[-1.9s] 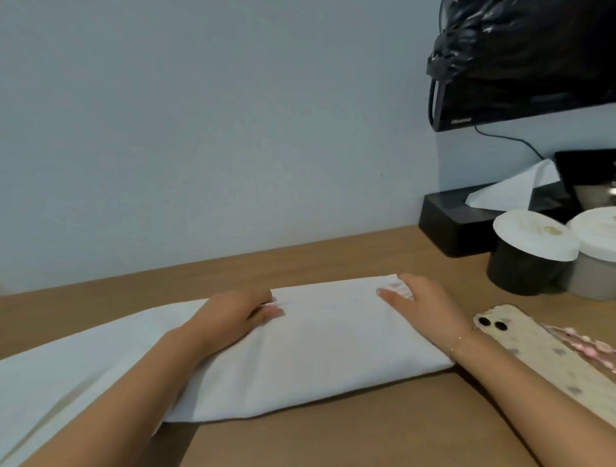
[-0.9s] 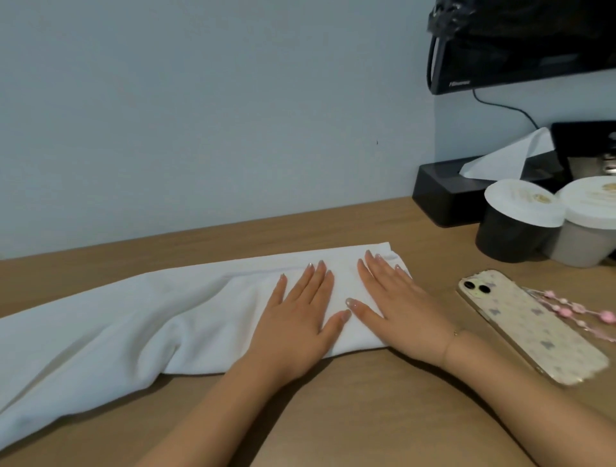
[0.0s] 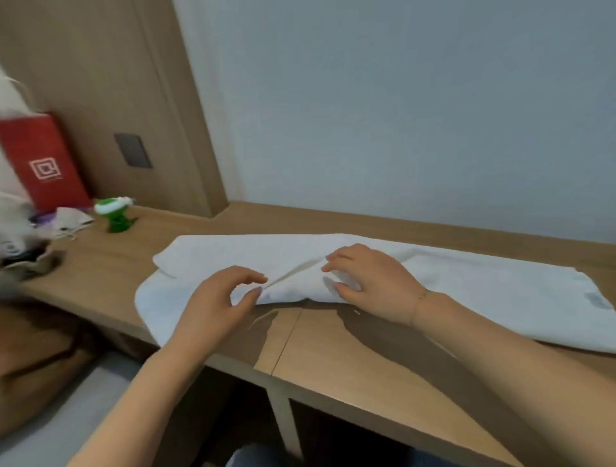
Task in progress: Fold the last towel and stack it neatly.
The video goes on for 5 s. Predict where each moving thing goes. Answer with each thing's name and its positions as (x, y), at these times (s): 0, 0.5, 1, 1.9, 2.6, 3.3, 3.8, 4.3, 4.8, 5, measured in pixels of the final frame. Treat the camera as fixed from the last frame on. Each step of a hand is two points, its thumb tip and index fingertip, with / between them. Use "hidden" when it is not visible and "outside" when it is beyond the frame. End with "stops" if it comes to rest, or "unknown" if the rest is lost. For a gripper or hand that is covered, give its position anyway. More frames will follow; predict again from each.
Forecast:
white towel: (385, 274) (317, 269) (255, 273) (257, 274) (329, 269) (368, 279) (359, 283) (336, 284) (331, 282) (342, 281)
left hand: (259, 286)/(268, 281) (147, 274)/(161, 263) (117, 252)/(162, 271) (150, 282)/(140, 279) (166, 259)/(153, 263) (149, 280)/(154, 293) (191, 249)/(192, 252) (176, 246)/(172, 268) (196, 247)/(194, 235) (260, 271)/(260, 251)
right hand: (331, 279)/(322, 266) (202, 310)/(182, 299) (179, 225)/(180, 234) (190, 242)/(213, 243) (331, 257)/(325, 243) (424, 284)/(422, 254) (362, 262)/(361, 253) (335, 242)/(346, 249) (341, 245)/(340, 243) (290, 277)/(290, 254)

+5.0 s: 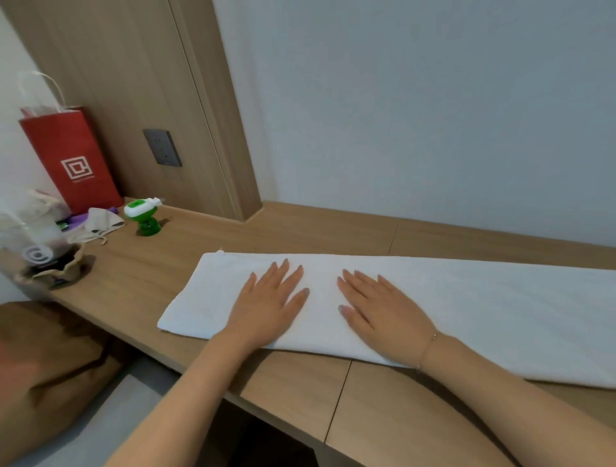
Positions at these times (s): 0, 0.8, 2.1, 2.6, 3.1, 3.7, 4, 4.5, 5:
white towel: (404, 308) (422, 311) (431, 306) (442, 311) (425, 308) (437, 309) (422, 309) (365, 302) (375, 301)
left hand: (303, 291)/(301, 265) (401, 295)/(392, 270) (464, 270)/(449, 266) (548, 313)/(529, 278) (490, 299)/(441, 263) (472, 294)/(465, 272) (424, 264)/(436, 253) (425, 267)/(449, 270) (439, 311)/(453, 278)
right hand: (342, 303)/(338, 272) (418, 295)/(418, 265) outside outside outside outside outside (455, 237)/(464, 274) (549, 368)/(546, 305)

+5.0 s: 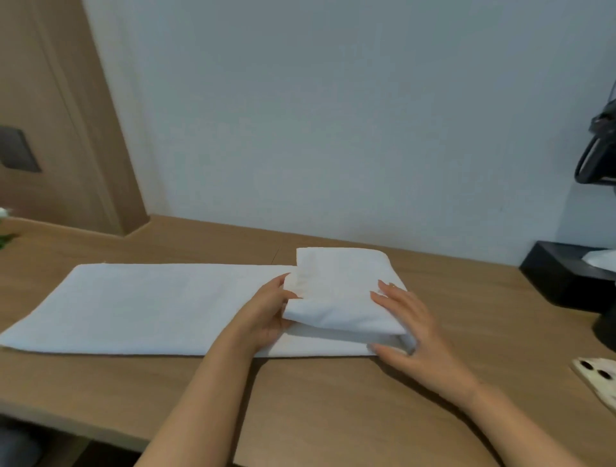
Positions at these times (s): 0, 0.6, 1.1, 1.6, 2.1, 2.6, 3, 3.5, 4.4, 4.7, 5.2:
white towel: (245, 306) (258, 277) (188, 300) (208, 299) (215, 302) (226, 301) (216, 302) (242, 308) (250, 330) (260, 359) (256, 339)
left hand: (301, 310)/(315, 282) (205, 223)/(215, 193) (76, 309)/(82, 289) (121, 291)/(98, 308) (102, 272)/(88, 284) (98, 301)/(76, 269) (227, 309)/(221, 280) (220, 300)/(208, 281) (235, 396)/(233, 400) (202, 440)/(198, 425) (175, 274)/(193, 300)
right hand: (371, 344)/(370, 296) (356, 325)/(343, 281) (286, 320)/(246, 285) (319, 310)/(282, 285) (332, 317)/(294, 295) (311, 324)/(307, 281) (329, 316)/(309, 282) (317, 339)/(309, 354) (328, 317)/(346, 344) (318, 361)/(346, 392) (296, 262)/(290, 285)

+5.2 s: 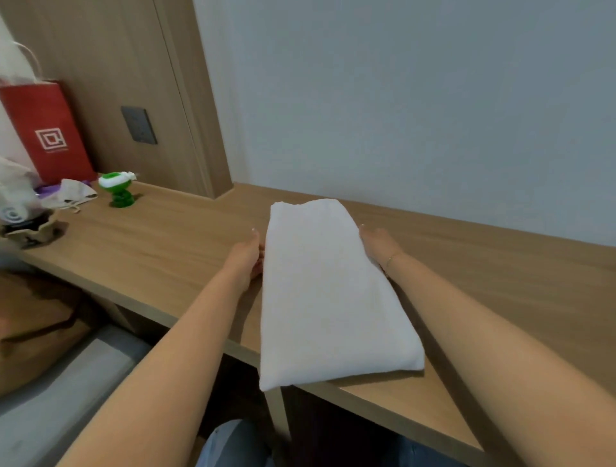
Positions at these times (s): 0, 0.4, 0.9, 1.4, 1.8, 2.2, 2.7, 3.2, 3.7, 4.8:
white towel: (322, 289) (325, 295) (320, 289) (318, 286) (321, 280) (320, 270) (308, 228) (310, 237) (309, 243) (313, 255)
left hand: (258, 227)/(272, 250) (271, 242)/(266, 257) (276, 200)/(268, 221) (271, 202)/(272, 214) (294, 198)/(291, 187) (306, 218)/(303, 203) (306, 272)/(295, 247) (277, 270)/(266, 246) (263, 269)/(264, 284) (279, 209)/(281, 224)
right hand: (362, 225)/(355, 246) (360, 233)/(366, 252) (340, 198)/(349, 215) (342, 201)/(350, 215) (342, 195)/(350, 211) (341, 201)/(346, 201) (345, 260)/(350, 246) (353, 295)/(360, 276) (366, 293)/(379, 307) (338, 208)/(347, 220)

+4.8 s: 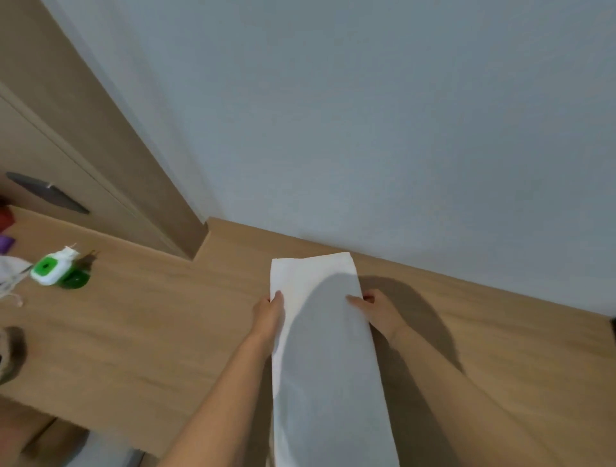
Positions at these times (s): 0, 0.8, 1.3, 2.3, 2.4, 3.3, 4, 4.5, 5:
white towel: (325, 361) outside outside hidden hidden outside outside outside outside
left hand: (278, 292)/(281, 299) (197, 393)/(220, 356) outside unknown
right hand: (346, 296)/(355, 298) (297, 383)/(291, 362) outside unknown

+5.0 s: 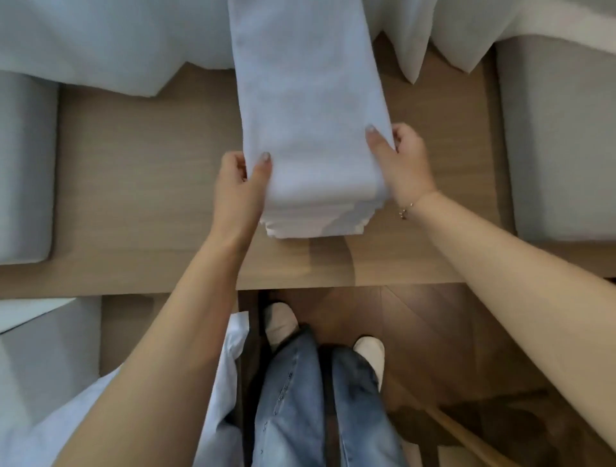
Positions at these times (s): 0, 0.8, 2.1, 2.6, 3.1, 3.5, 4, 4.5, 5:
white towel: (310, 91) (309, 124) (316, 132) (316, 133) (308, 136) (314, 144) (313, 138) (302, 91) (302, 91)
left hand: (263, 152)/(260, 161) (262, 148)/(256, 165) (274, 143)/(271, 169) (258, 125)/(256, 131) (260, 148)/(264, 157) (264, 165)/(279, 176) (262, 168)/(237, 137) (302, 169)/(293, 134) (300, 55)/(297, 18)
right hand: (368, 128)/(373, 139) (360, 134)/(370, 154) (356, 119)/(359, 143) (356, 117)/(361, 141) (363, 134)/(371, 158) (371, 156)/(349, 172) (375, 163)/(402, 148) (347, 166)/(354, 133) (322, 52)/(332, 3)

